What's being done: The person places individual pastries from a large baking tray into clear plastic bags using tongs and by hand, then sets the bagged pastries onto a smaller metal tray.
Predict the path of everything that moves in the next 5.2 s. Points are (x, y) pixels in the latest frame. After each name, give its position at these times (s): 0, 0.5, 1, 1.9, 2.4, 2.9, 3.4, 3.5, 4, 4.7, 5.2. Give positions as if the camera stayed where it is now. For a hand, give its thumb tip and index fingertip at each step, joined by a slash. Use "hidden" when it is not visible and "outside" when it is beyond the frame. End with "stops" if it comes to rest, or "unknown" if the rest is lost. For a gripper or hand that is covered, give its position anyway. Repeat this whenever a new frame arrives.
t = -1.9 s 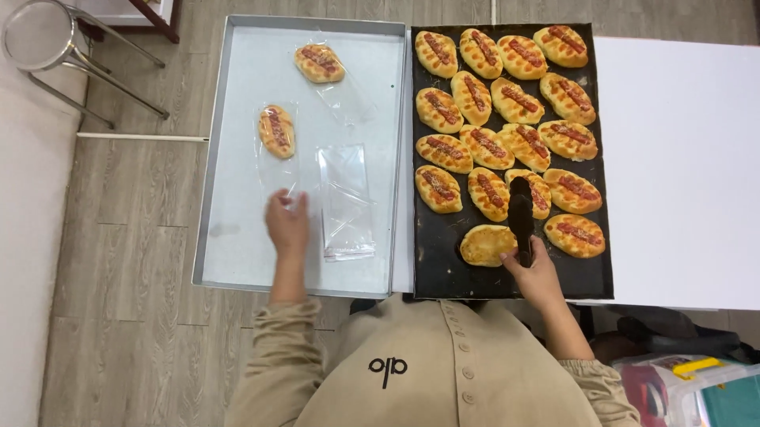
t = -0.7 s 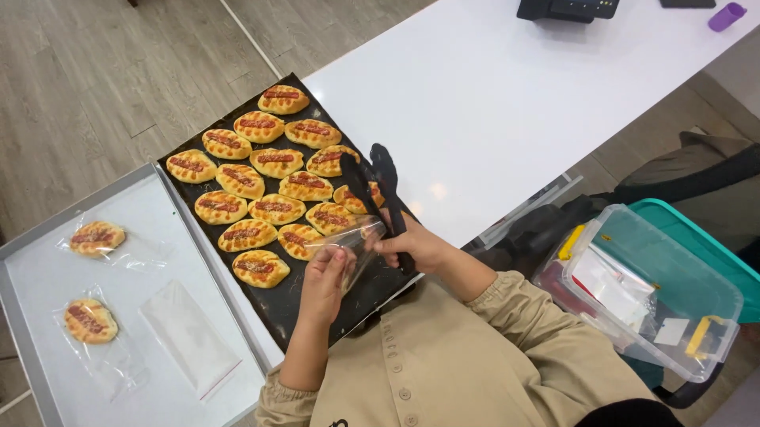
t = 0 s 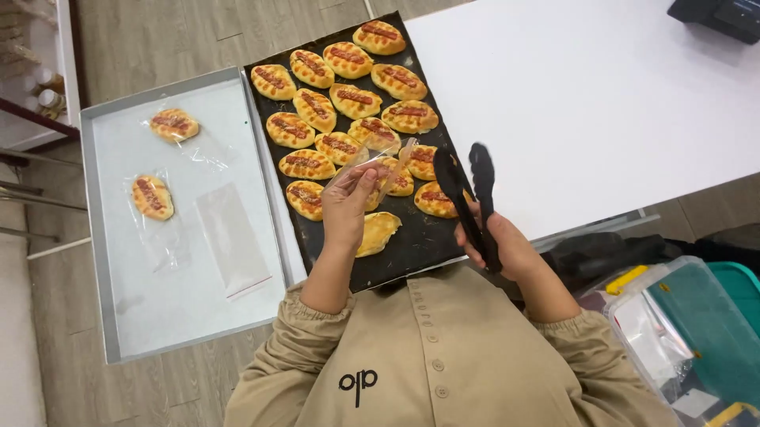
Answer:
black tongs: (471, 204) (431, 206) (426, 204) (400, 206) (407, 203) (400, 225) (405, 229) (404, 228) (401, 238) (410, 244) (425, 252)
oval sausage pastry: (375, 234) (375, 234) (375, 234) (375, 234) (375, 234) (375, 234) (369, 234) (367, 229) (353, 234) (360, 224) (351, 253)
clear plastic bag: (380, 166) (392, 172) (377, 176) (377, 186) (378, 175) (302, 203) (268, 221) (267, 224) (296, 209) (307, 195) (267, 223)
left hand: (374, 169)/(376, 168) (386, 181)/(387, 177) (388, 179)/(389, 174) (389, 207)/(387, 193) (385, 233)/(387, 195) (242, 195)/(255, 179) (208, 225)/(224, 206) (207, 227)/(224, 208) (240, 204)/(261, 186) (259, 194)/(274, 185) (214, 223)/(226, 207)
right hand: (495, 211)/(451, 207) (450, 230)/(441, 211) (444, 231)/(439, 210) (429, 240)/(418, 228) (437, 232)/(426, 248) (428, 253)/(426, 233) (431, 240)/(421, 212) (428, 239)/(421, 213) (425, 245)/(419, 259) (426, 243)/(421, 261) (447, 275)/(444, 238)

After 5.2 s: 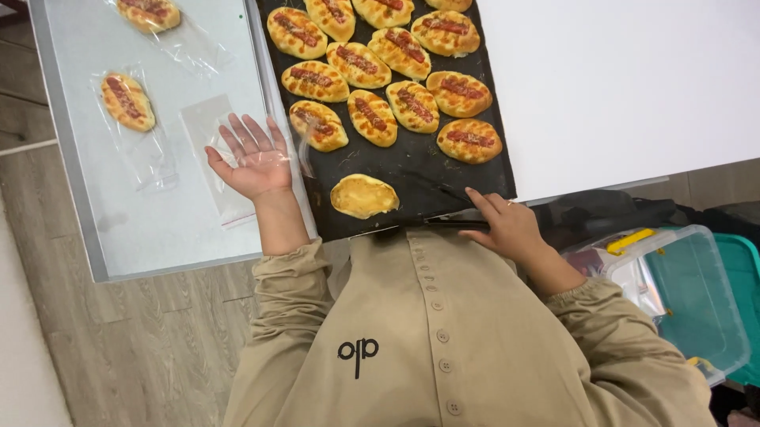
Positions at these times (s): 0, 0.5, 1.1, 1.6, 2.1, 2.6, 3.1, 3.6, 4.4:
black tongs: (445, 203) (421, 192) (426, 179) (425, 181) (413, 176) (404, 165) (412, 139) (385, 177) (449, 152)
oval sausage pastry: (363, 196) (366, 184) (365, 152) (366, 135) (355, 133) (347, 118) (359, 97) (320, 135) (118, 220)
clear plastic bag: (268, 151) (254, 167) (328, 126) (342, 122) (356, 131) (352, 126) (390, 111) (345, 152) (122, 229)
left hand: (210, 148)/(223, 129) (200, 165)/(217, 145) (267, 114)/(287, 95) (272, 114)/(310, 82) (292, 136)/(341, 87) (354, 132)/(376, 112) (441, 162)/(447, 144) (303, 137)/(318, 121) (264, 193)/(240, 182)
right hand: (465, 230)/(468, 190) (446, 206)/(441, 180) (458, 205)/(441, 198) (450, 205)/(436, 196) (441, 202)/(425, 197) (428, 198)/(414, 190) (434, 184)/(420, 191) (414, 205)/(410, 220) (470, 178)/(434, 176)

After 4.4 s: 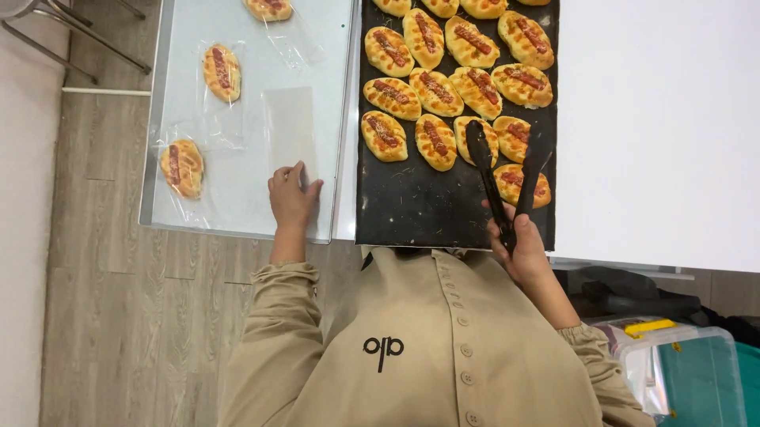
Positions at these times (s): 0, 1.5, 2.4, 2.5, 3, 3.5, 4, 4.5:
black tongs: (507, 184) (504, 194) (502, 197) (498, 198) (496, 190) (472, 187) (457, 193) (477, 202)
clear plastic bag: (290, 152) (400, 126) (434, 125) (434, 126) (467, 142) (465, 169) (445, 164) (327, 146)
left hand: (316, 182)/(297, 166) (387, 119)/(391, 114) (429, 125)/(430, 116) (429, 126)/(431, 115) (468, 157)/(467, 135) (446, 168)/(454, 132) (418, 150)/(442, 118) (288, 128)/(287, 119)
right hand: (525, 212)/(485, 204) (529, 243)/(496, 201) (516, 237)/(511, 213) (516, 239)/(514, 214) (509, 230)/(513, 206) (495, 230)/(488, 206) (479, 231)/(471, 209) (490, 223)/(488, 225)

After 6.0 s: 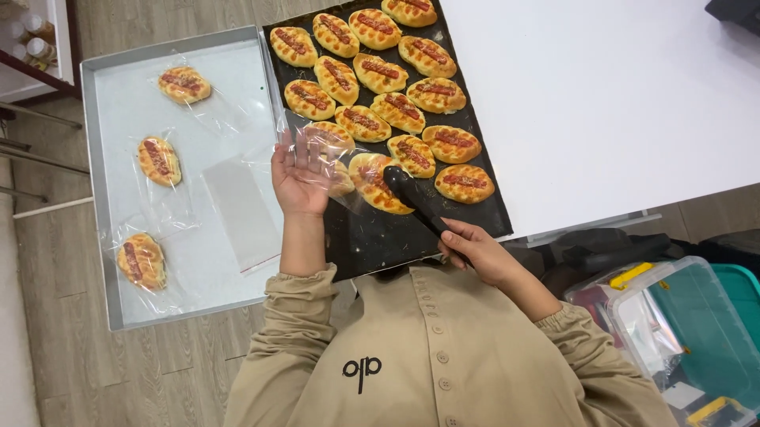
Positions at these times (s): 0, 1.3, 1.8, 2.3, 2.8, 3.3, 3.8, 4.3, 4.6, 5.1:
black tongs: (422, 208) (404, 201) (405, 191) (414, 186) (407, 197) (412, 204) (411, 208) (438, 209) (412, 132) (298, 105)
oval sausage pastry: (381, 183) (370, 173) (371, 154) (381, 151) (376, 171) (377, 170) (359, 166) (339, 166) (362, 180) (370, 179)
clear plastic bag: (311, 160) (354, 150) (363, 136) (380, 134) (376, 154) (371, 164) (349, 156) (331, 160) (359, 178) (374, 166)
left hand: (280, 145)/(288, 132) (357, 164)/(376, 151) (379, 160)/(384, 151) (393, 164)/(387, 141) (326, 146)/(362, 108) (342, 150)/(363, 126) (322, 146)/(346, 130) (307, 153)/(327, 139) (319, 169)/(342, 150) (289, 224)/(301, 216)
right hand: (442, 232)/(431, 216) (424, 229)/(416, 213) (425, 224)/(422, 207) (431, 222)/(427, 203) (433, 232)/(425, 212) (438, 237)/(432, 218) (442, 245)/(435, 224) (464, 248)/(456, 238) (409, 196)/(423, 150) (364, 137)/(342, 89)

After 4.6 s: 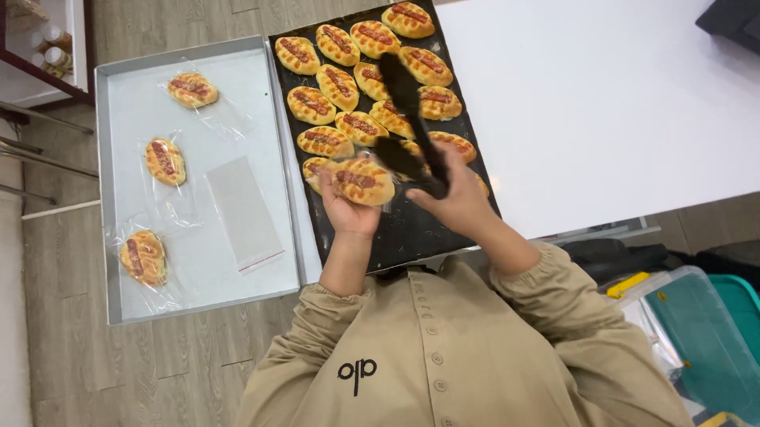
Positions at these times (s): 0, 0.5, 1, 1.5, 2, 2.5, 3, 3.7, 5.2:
black tongs: (410, 133) (287, 110) (181, 83) (84, 87) (69, 119) (134, 109) (162, 84) (293, 107) (363, 216)
oval sausage pastry: (362, 181) (372, 172) (249, 202) (138, 151) (213, 219) (212, 197) (229, 188) (175, 162) (227, 189)
clear plastic bag: (360, 180) (372, 163) (257, 186) (144, 146) (205, 196) (215, 182) (222, 174) (171, 163) (260, 203)
left hand: (321, 170)/(344, 153) (291, 224)/(304, 217) (260, 248)/(231, 245) (229, 255)/(203, 251) (204, 187)/(192, 170) (197, 162)/(194, 183) (198, 170)/(188, 187) (164, 172)/(158, 186) (195, 202)/(209, 194)
right hand: (407, 194)/(421, 151) (364, 135)/(344, 90) (263, 131)/(244, 80) (155, 117)/(140, 83) (175, 152)/(161, 114) (224, 149)/(216, 109) (237, 150)/(242, 108) (315, 162)/(334, 141) (314, 221)/(315, 196)

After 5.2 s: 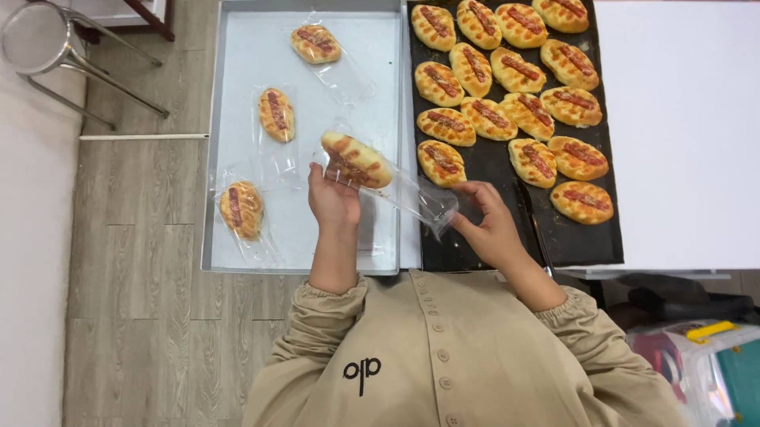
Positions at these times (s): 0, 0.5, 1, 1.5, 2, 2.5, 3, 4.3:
black tongs: (511, 219) (511, 226) (486, 220) (466, 219) (472, 218) (464, 218) (462, 226) (482, 225)
oval sausage pastry: (356, 160) (359, 156) (381, 157) (393, 162) (421, 165) (434, 168) (430, 180) (415, 190)
clear plastic bag: (386, 181) (384, 169) (408, 175) (422, 188) (445, 199) (448, 203) (444, 210) (436, 218)
left hand: (311, 166)/(325, 160) (321, 165)/(332, 173) (340, 165)/(350, 173) (347, 162)/(354, 168) (370, 163)/(375, 166) (384, 162)/(388, 165) (359, 139)/(397, 143) (326, 152)/(366, 126)
right hand: (451, 213)/(457, 188) (498, 252)/(540, 228) (490, 245)/(499, 212) (482, 244)/(495, 215) (474, 249)/(494, 207) (465, 242)/(482, 209) (468, 253)/(477, 220) (489, 251)/(497, 217)

